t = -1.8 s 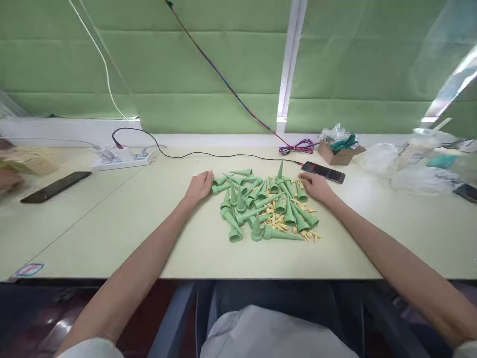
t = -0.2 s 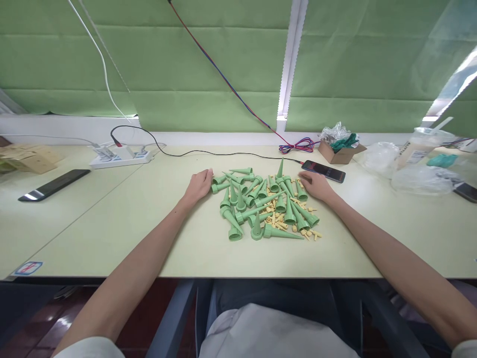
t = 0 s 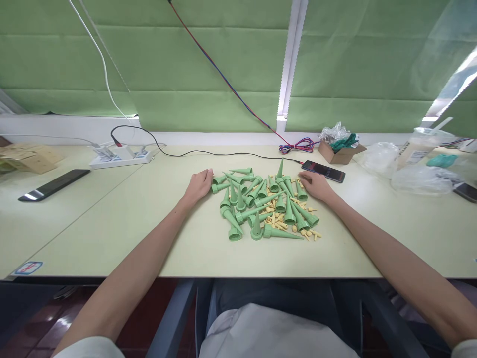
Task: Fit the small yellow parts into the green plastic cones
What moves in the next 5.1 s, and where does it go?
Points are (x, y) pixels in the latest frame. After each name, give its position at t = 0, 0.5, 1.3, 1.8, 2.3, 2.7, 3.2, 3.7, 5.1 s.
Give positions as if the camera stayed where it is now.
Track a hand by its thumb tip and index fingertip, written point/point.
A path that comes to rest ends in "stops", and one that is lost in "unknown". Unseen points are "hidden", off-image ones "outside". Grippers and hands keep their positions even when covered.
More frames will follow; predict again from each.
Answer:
green plastic cone: (257, 229) (257, 229) (257, 229) (253, 225) (252, 205) (251, 204) (254, 208) hidden (264, 188)
green plastic cone: (280, 233) (280, 233) (280, 233) (267, 228) hidden hidden hidden hidden hidden
green plastic cone: (233, 222) (233, 222) (233, 222) (233, 222) (223, 214) (220, 213) (219, 212) stops
left hand: (212, 169)/(215, 181) (212, 169)/(214, 181) (204, 154)/(211, 162) (304, 260)/(294, 257) (300, 225)/(292, 224) (299, 233)/(285, 227) (252, 189)/(255, 189) (264, 196)/(263, 187) (269, 194)/(264, 194)
right hand: (302, 179)/(296, 175) (302, 179)/(296, 175) (301, 169)/(295, 173) (277, 150)/(265, 169) (273, 154)/(262, 173) (286, 148)/(275, 162) (277, 201)/(273, 210) (265, 203)/(271, 215) (265, 210)/(264, 204)

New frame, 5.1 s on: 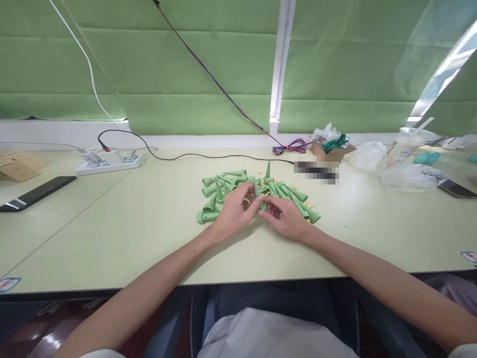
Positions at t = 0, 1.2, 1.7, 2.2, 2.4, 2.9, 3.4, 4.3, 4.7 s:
left hand: (263, 197)/(257, 197) (268, 207)/(263, 206) (272, 213)/(267, 212) (272, 217)/(268, 215) (272, 217)/(269, 215) (270, 212)/(267, 209) (263, 196)/(256, 197) (260, 193)/(251, 197) (259, 190)/(251, 193)
right hand: (259, 212)/(258, 207) (291, 177)/(288, 180) (296, 191)/(296, 194) (296, 194)/(296, 197) (295, 193)/(296, 196) (297, 183)/(298, 186) (290, 179)/(290, 182) (273, 195)/(273, 198) (273, 197)/(265, 197)

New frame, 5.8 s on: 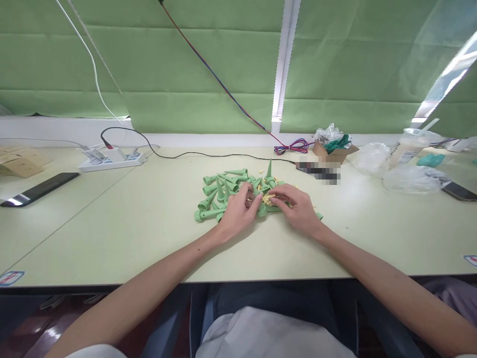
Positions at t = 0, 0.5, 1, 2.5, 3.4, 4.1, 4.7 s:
green plastic cone: (256, 192) (257, 193) (254, 191) (258, 194) (269, 191) (271, 207) (270, 192)
small yellow part: hidden hidden (268, 201) (268, 200) (278, 192) (277, 197) (279, 199)
left hand: (264, 195)/(255, 198) (265, 197)/(257, 199) (264, 193)/(254, 194) (267, 199)/(258, 201) (261, 190)/(260, 205) (273, 206)/(261, 210) (268, 204)/(261, 207)
right hand: (273, 198)/(268, 196) (273, 197)/(271, 198) (271, 200)/(268, 203) (268, 200)/(279, 212) (277, 191)/(280, 203) (278, 193)/(285, 207) (281, 192)/(285, 205)

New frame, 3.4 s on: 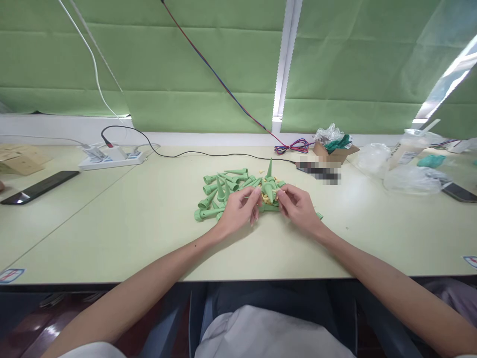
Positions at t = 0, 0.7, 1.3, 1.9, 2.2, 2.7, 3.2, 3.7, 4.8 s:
green plastic cone: (270, 191) (271, 207) (271, 191) (266, 201) (264, 192) (266, 195) (264, 192) (268, 201) (269, 198)
left hand: (262, 190)/(260, 205) (273, 205)/(261, 210) (268, 203)/(262, 207) (264, 193)/(258, 216) (267, 199)/(260, 210) (267, 204)/(261, 208) (262, 198)/(262, 193) (264, 194)/(258, 213) (270, 207)/(268, 200)

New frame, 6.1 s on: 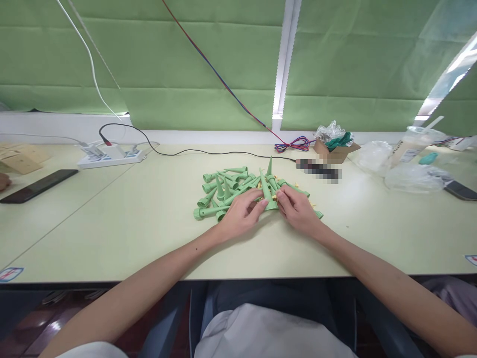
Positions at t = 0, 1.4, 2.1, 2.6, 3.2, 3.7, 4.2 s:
green plastic cone: (266, 191) (269, 194) (270, 204) (269, 198) (270, 196) (267, 199) (267, 191)
left hand: (268, 200)/(259, 210) (264, 193)/(260, 207) (270, 202)/(260, 209) (270, 206)/(259, 207) (260, 189)/(261, 209) (261, 193)/(258, 213) (269, 202)/(267, 204)
right hand: (278, 192)/(284, 205) (278, 191)/(275, 196) (278, 192)/(282, 204) (279, 192)/(285, 207) (279, 192)/(275, 198) (276, 195)/(275, 203) (278, 193)/(284, 206)

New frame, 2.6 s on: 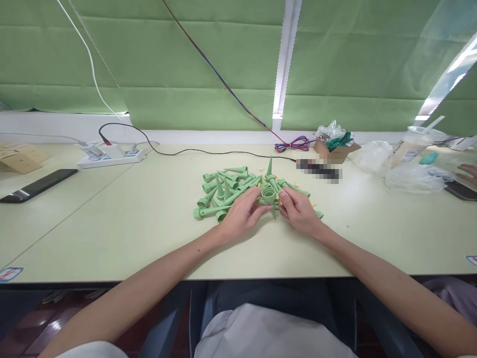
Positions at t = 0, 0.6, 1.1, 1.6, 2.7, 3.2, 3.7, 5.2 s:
left hand: (270, 206)/(259, 207) (260, 189)/(261, 209) (261, 193)/(258, 213) (269, 202)/(267, 204) (267, 196)/(256, 213) (270, 200)/(259, 216) (274, 207)/(261, 209) (272, 204)/(263, 213)
right hand: (280, 192)/(286, 207) (279, 192)/(275, 198) (276, 195)/(275, 203) (278, 193)/(284, 206) (277, 192)/(276, 201) (278, 192)/(282, 205) stops

